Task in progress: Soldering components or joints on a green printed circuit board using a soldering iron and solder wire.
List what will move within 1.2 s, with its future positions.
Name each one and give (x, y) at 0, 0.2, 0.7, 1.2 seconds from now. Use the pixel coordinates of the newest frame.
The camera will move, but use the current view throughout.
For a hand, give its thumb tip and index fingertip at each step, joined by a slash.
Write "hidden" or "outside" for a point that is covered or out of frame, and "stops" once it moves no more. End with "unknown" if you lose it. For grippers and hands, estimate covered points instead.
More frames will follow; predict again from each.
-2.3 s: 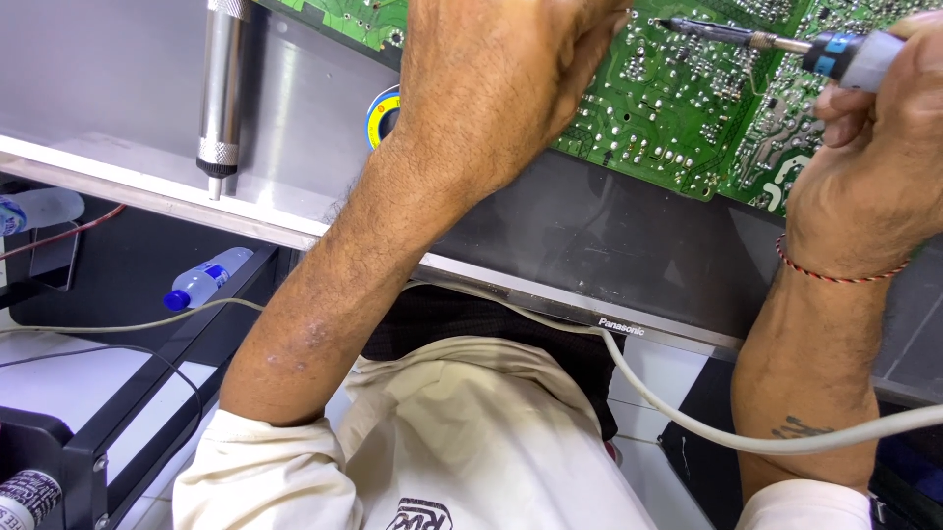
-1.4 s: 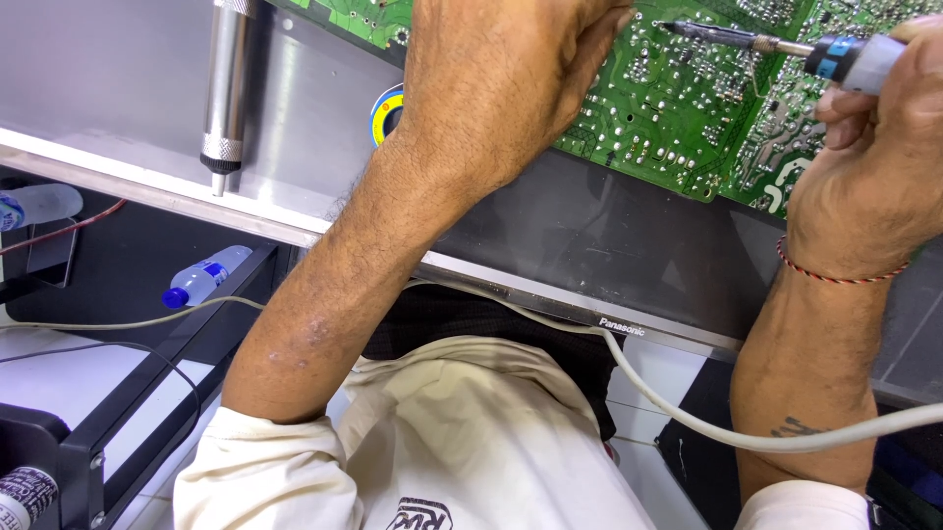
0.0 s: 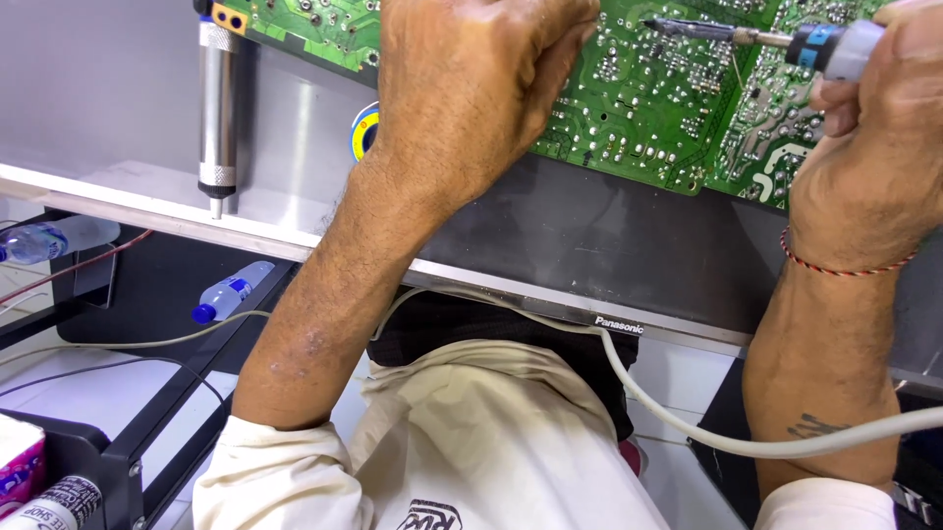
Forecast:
right hand: (912, 39)/(865, 42) (899, 40)/(864, 44) (890, 47)/(864, 41) (891, 47)/(858, 44)

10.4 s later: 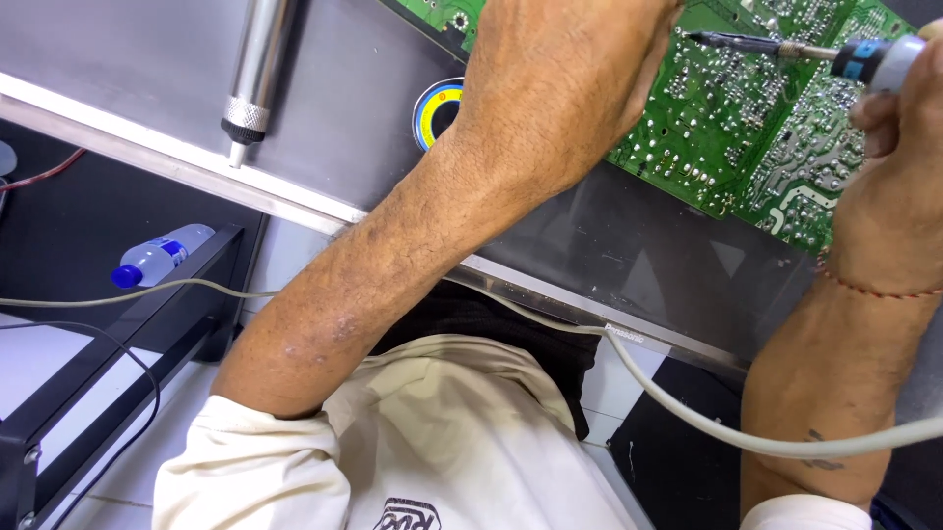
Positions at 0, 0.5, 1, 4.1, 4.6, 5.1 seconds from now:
soldering iron with gray and blue handle: (860, 60) (852, 68) (847, 72) (847, 72) (845, 72) (861, 79)
right hand: (936, 84)/outside (930, 82)/(911, 54) (935, 75)/(890, 70) (936, 75)/(898, 72) (936, 69)/(898, 72) outside/(910, 77)

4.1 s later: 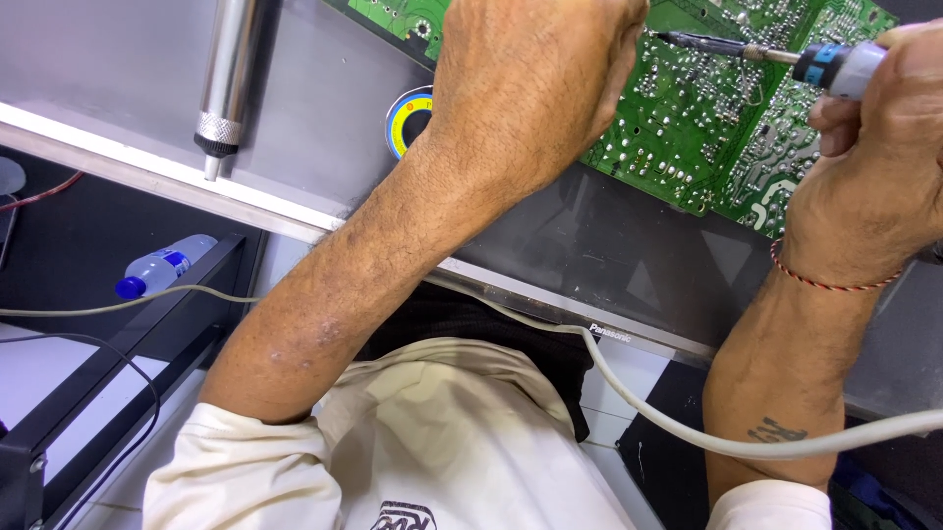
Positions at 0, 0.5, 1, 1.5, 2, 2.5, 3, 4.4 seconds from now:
right hand: (908, 66)/(875, 63) (911, 59)/(876, 63) (932, 71)/(890, 68) (913, 76)/(877, 72) (893, 75)/(871, 70) (895, 82)/(871, 70) stops

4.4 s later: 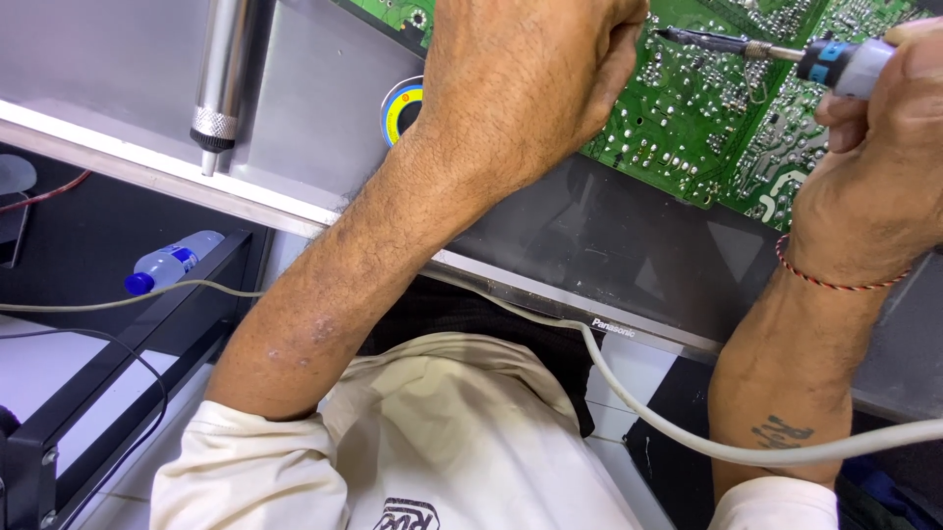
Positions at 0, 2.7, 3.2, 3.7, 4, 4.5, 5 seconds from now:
soldering iron with gray and blue handle: (827, 62) (827, 54) (834, 50) (850, 54) (841, 56) (818, 59) (804, 58)
thin silver solder wire: (653, 25) (647, 3) outside outside outside outside outside
left hand: (606, 35)/(598, 43) outside/(613, 2) unknown
right hand: (913, 71)/(890, 51) (927, 64)/(894, 53) outside/(899, 41) outside/(919, 38) outside/(915, 41) (924, 54)/(882, 48) (904, 57)/(866, 48)

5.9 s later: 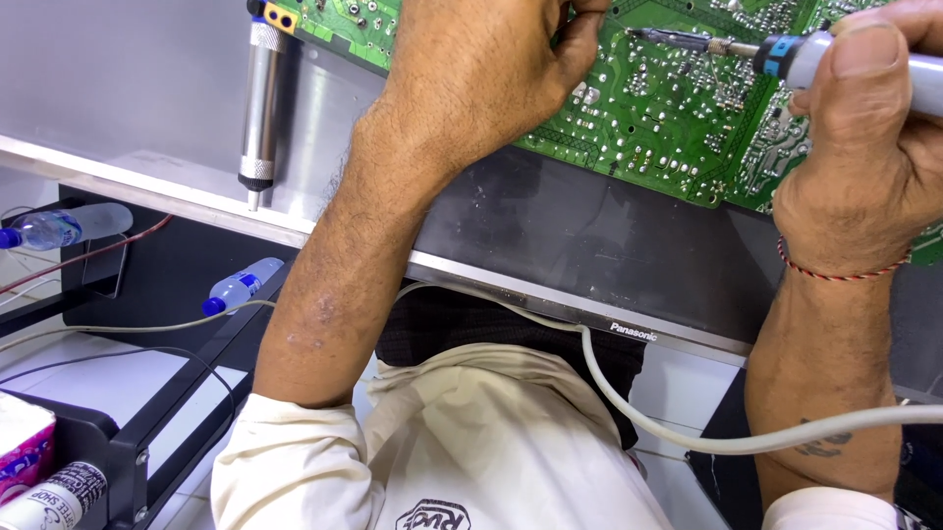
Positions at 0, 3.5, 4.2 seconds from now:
soldering iron with gray and blue handle: (778, 57) (816, 45) (824, 44)
thin silver solder wire: (616, 18) (632, 22) (647, 17)
left hand: (581, 8)/(562, 29) (535, 24)/(506, 57) (457, 76)/(442, 96)
right hand: (864, 54)/(849, 39) (898, 49)/(888, 30) (911, 42)/(884, 35)

